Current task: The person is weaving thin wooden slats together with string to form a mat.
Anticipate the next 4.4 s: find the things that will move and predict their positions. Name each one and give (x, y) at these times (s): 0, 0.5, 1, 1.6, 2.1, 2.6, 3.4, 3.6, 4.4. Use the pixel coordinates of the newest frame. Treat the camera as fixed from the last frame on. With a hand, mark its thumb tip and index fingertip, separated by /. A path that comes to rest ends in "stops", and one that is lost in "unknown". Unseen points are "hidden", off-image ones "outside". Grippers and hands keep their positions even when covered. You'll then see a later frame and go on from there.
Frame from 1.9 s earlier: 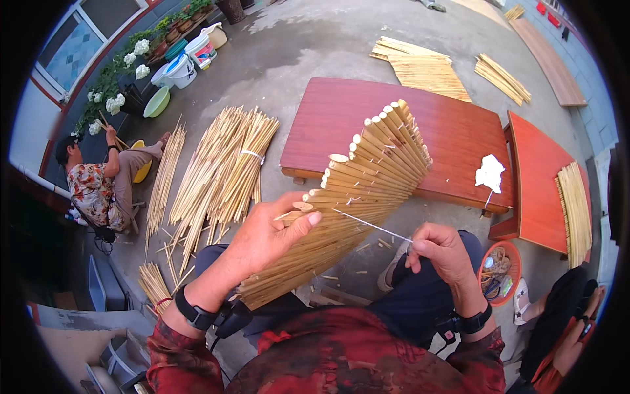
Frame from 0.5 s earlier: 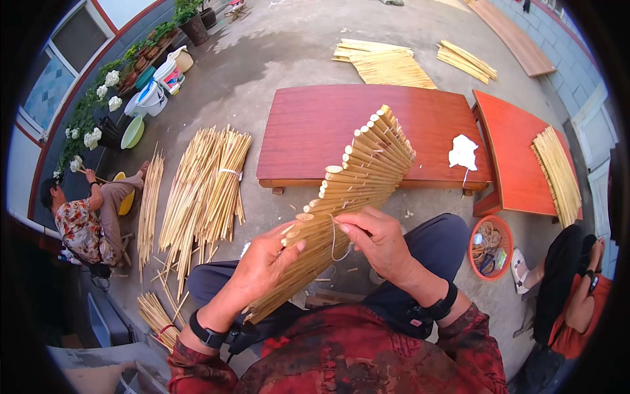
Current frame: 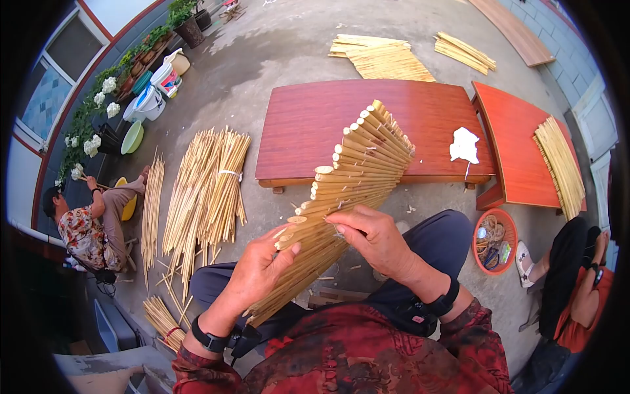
woven wooden slat mat: (337, 202) (339, 200) (379, 215) (381, 250) (387, 251) (385, 250) (388, 246) (387, 245) (398, 244)
needle with white string: (335, 227) (334, 225) (377, 271) hidden hidden hidden hidden hidden hidden
left hand: (297, 250)/(302, 234) (302, 253)/(306, 234) (339, 300)/(349, 267) (366, 330)/(369, 278) unknown
right hand: (344, 231)/(333, 218) (345, 229)/(335, 221) (385, 264)/(380, 259) (423, 299)/(419, 296) (432, 297)/(431, 289) (437, 294)/(435, 288) (430, 290)/(428, 287) (429, 288)/(426, 287) (426, 287)/(421, 283)

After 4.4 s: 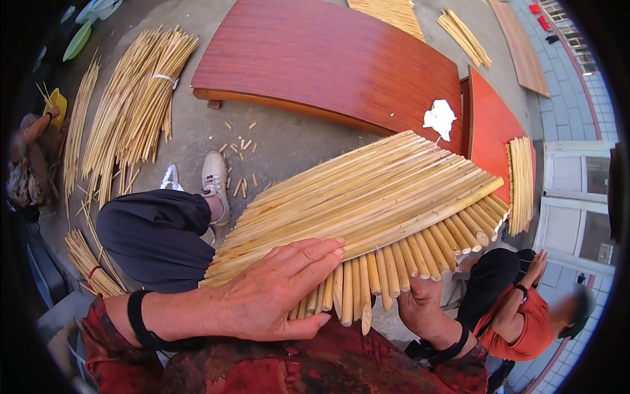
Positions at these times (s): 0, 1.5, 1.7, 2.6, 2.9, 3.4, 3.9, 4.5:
woven wooden slat mat: (362, 212) (364, 203) (362, 201) (361, 202) (359, 204) (365, 196) (368, 192) (369, 191)
right hand: (388, 274)/(383, 269) (393, 269)/(391, 267) (393, 266)/(390, 265) (392, 263)/(387, 262) (390, 260)/(384, 252) (386, 252)/(380, 245) (388, 250)/(385, 258) (389, 248)/(382, 255)

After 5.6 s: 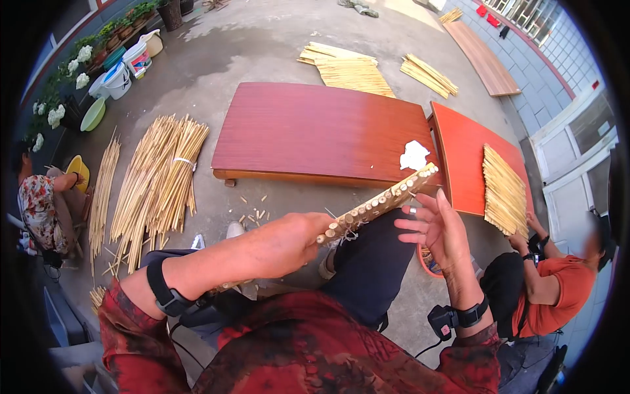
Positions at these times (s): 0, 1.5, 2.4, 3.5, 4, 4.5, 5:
woven wooden slat mat: (364, 212) (308, 168) (304, 157) stops
red-handled pliers: hidden hidden (377, 287) (391, 260) (390, 187) (316, 218) (309, 207)
left hand: (309, 249)/(332, 220) (276, 203)/(285, 188) (263, 207)/(267, 197) (287, 222)/(288, 226) (319, 208)/(331, 204) (312, 220)/(317, 223) (310, 214)/(316, 215)
right hand: (447, 186)/(416, 197) (369, 198)/(364, 197) (383, 283)/(385, 286) (391, 272)/(393, 272) (383, 193)/(386, 190) (321, 218)/(323, 217) (311, 216)/(317, 208)

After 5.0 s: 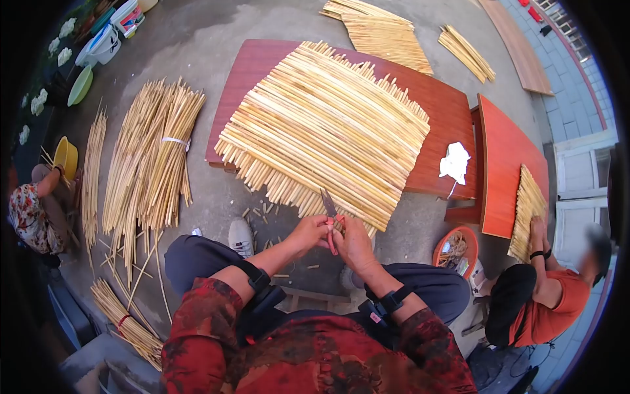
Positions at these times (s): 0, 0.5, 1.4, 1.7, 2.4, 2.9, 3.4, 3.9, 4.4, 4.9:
red-handled pliers: (332, 219) (336, 215) (343, 209) (339, 209) (337, 206) (371, 169) (426, 180) hidden hidden hidden
left hand: (332, 227)/(338, 229) (329, 228)/(334, 230) (306, 194)/(307, 205) (294, 215)/(287, 204) (292, 209)/(308, 187) (294, 205)/(304, 179) (333, 187)/(340, 188) (280, 203)/(280, 213) (276, 197)/(279, 201) (289, 203)/(293, 204)
right hand: (334, 233)/(341, 221) (334, 235)/(344, 218) (343, 218)/(351, 212) (343, 218)/(349, 212) (341, 213)/(348, 205) (375, 191)/(385, 175) (431, 207)/(436, 194) (394, 268)/(399, 269) (409, 254)/(410, 254) (372, 212)/(377, 212)

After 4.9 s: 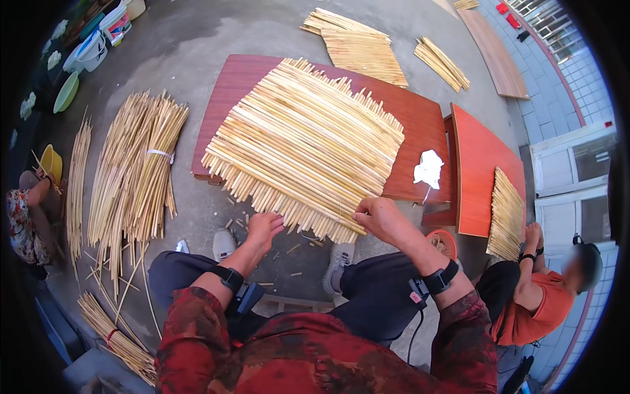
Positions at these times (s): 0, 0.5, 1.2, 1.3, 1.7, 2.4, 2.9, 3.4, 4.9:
needle with white string: hidden hidden (339, 179) (332, 185) hidden hidden (305, 194) (331, 179) (371, 150)
left hand: (276, 212)/(279, 213) (280, 216)/(281, 220) (307, 227)/(308, 201) (307, 227)/(308, 200) (306, 226)/(307, 200) (307, 229)/(308, 201) (307, 228)/(308, 201) (297, 216)/(296, 198) (287, 209)/(294, 208)
right hand: (355, 217)/(359, 217) (339, 205)/(344, 204) (351, 163)/(347, 165) (339, 172)/(336, 175) (342, 187)/(341, 172) (318, 216)/(322, 218) (305, 193)/(305, 207) (336, 178)/(341, 182) (367, 155)/(365, 158)

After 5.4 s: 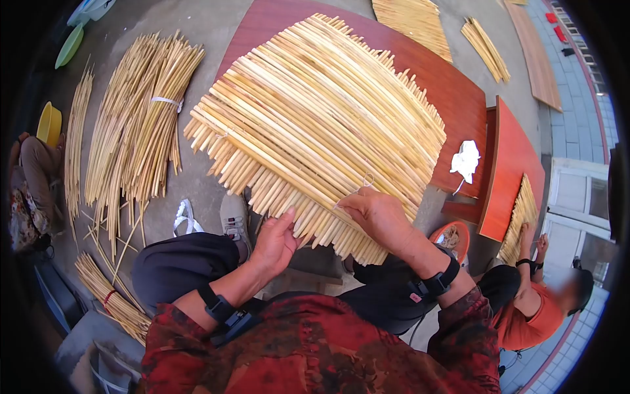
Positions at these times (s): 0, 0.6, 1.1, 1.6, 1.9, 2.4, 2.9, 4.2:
woven wooden slat mat: (317, 133) (315, 137) (313, 139) (312, 143) (308, 147) (306, 161) (285, 256) (323, 321)
needle with white string: (356, 192) (352, 195) (353, 196) (352, 200) (348, 209) (356, 267) (366, 375) outside
left hand: (290, 208)/(300, 201) (290, 209)/(299, 202) (290, 210)/(299, 202) (290, 214)/(300, 208) (293, 219)/(305, 217) (296, 248)/(303, 254) outside/(295, 385) outside
right hand: (347, 211)/(344, 205) (350, 213)/(344, 208) (349, 216)/(344, 208) (353, 218)/(345, 213) (355, 220)/(349, 217) (361, 250)/(360, 232) (380, 381)/(389, 360) (379, 393)/(372, 386)

